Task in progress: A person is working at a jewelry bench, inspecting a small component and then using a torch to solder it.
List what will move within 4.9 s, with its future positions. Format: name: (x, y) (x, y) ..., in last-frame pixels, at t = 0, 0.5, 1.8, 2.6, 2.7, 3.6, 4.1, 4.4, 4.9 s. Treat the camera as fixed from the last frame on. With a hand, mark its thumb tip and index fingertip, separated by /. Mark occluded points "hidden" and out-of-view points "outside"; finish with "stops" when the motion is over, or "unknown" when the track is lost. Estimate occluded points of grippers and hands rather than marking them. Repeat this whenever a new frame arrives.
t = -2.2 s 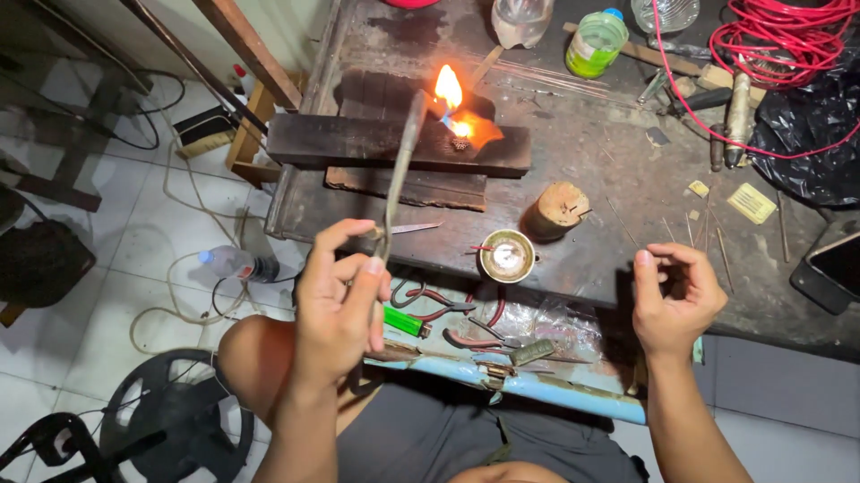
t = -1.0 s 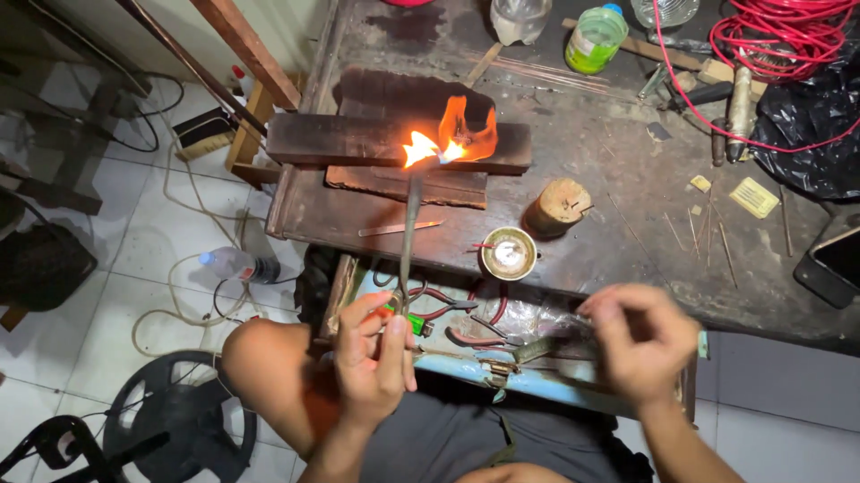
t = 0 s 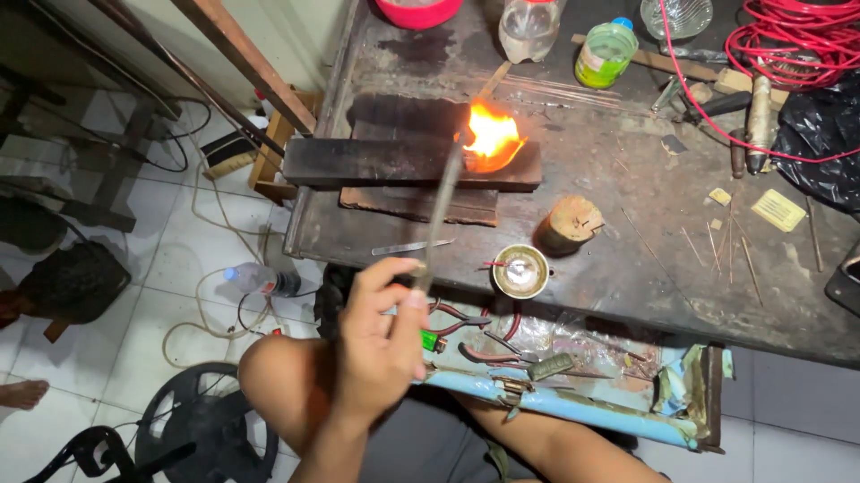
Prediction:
metal gas soldering torch: (433, 239) (388, 268) (492, 279) (382, 216) (377, 217) (425, 273) (441, 279) (440, 279) (522, 289)
left hand: (416, 296)/(413, 265) (379, 333)/(370, 306) (462, 349)/(475, 316) (365, 262)/(361, 233) (359, 264)/(355, 237) (418, 339)/(411, 316) (433, 348)/(428, 324) (433, 346)/(427, 323) (492, 351)/(513, 323)
right hand: (379, 406)/(373, 385) (416, 399)/(407, 377) (419, 425)/(411, 400) (687, 312)/(690, 310) stops

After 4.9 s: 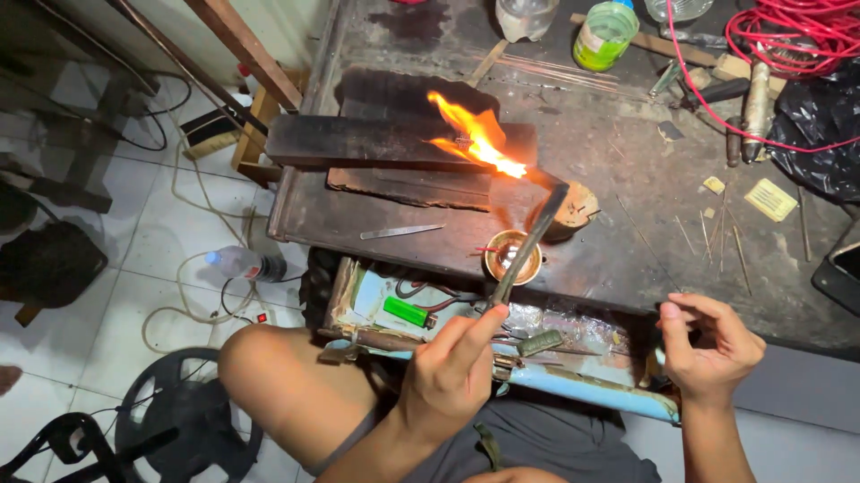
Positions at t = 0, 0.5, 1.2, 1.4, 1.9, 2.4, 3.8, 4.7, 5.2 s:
metal gas soldering torch: (511, 275) (382, 202) (365, 249) (393, 258) (457, 274) (477, 245) (484, 275) (430, 226) (362, 241)
left hand: (480, 338)/(501, 310) (367, 261)/(362, 226) (352, 307)/(343, 279) (381, 325)/(373, 296) (435, 334)/(441, 308) (454, 298)/(468, 263) (464, 342)/(474, 319) (417, 280)/(414, 246) (355, 295)/(347, 269)

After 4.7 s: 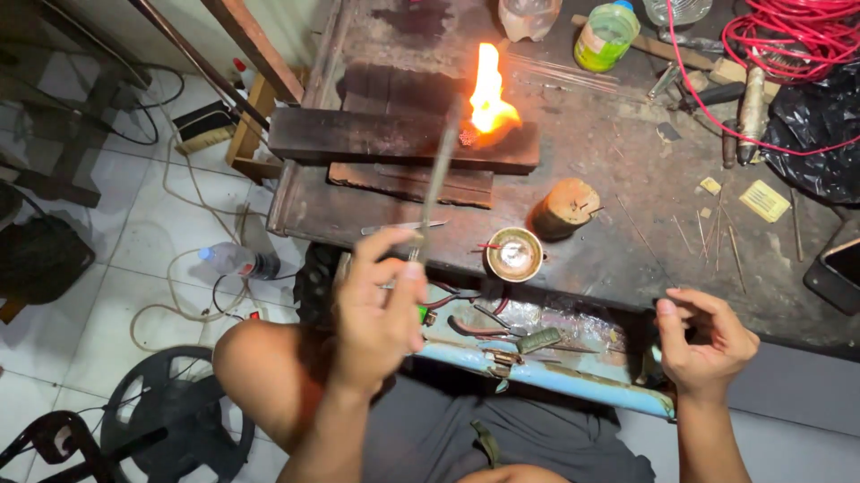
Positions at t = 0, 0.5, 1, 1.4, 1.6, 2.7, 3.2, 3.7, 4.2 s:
metal gas soldering torch: (429, 215) (360, 230) (448, 254) (423, 246) (416, 244) (345, 231) (357, 228) stops
left hand: (415, 268)/(413, 235) (352, 284)/(344, 257) (434, 317)/(431, 292) (415, 311)/(409, 284) (407, 309)/(400, 284) (340, 282)/(331, 255) (350, 280)/(344, 252) stops
right hand: (669, 297)/(675, 294) (665, 294)/(672, 291) (508, 394)/(496, 359) (397, 432)/(399, 407) (396, 420)/(397, 405) (401, 453)/(385, 380) (663, 296)/(679, 281) (626, 288)/(662, 264) (622, 286)/(659, 265)

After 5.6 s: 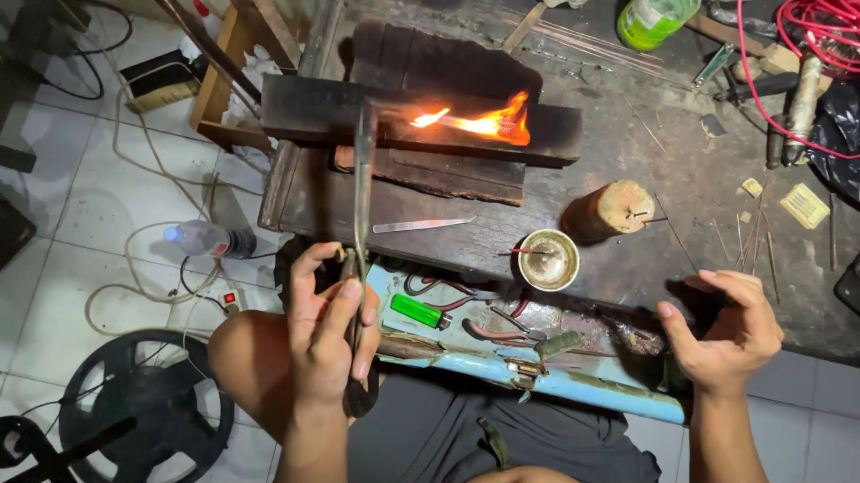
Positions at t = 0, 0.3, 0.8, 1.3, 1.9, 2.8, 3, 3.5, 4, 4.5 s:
metal gas soldering torch: (361, 221) (377, 216) (385, 216) (381, 218) (383, 217) (402, 229) (449, 255) (583, 277) (572, 278) (562, 273)
left hand: (348, 286)/(339, 253) (362, 276)/(356, 243) (369, 277)/(363, 243) (365, 279)/(360, 245) (367, 278)/(362, 243) (389, 294)/(381, 262) (440, 328)/(434, 300) (541, 349)/(587, 322) (534, 350)/(577, 319) (531, 339)/(574, 307)
right hand: (663, 299)/(706, 278) (662, 299)/(703, 278) (663, 299)/(704, 278) (663, 299)/(704, 278) (663, 298)/(703, 278) (672, 307)/(716, 284) (676, 314)/(719, 288) (694, 329)/(728, 294) stops

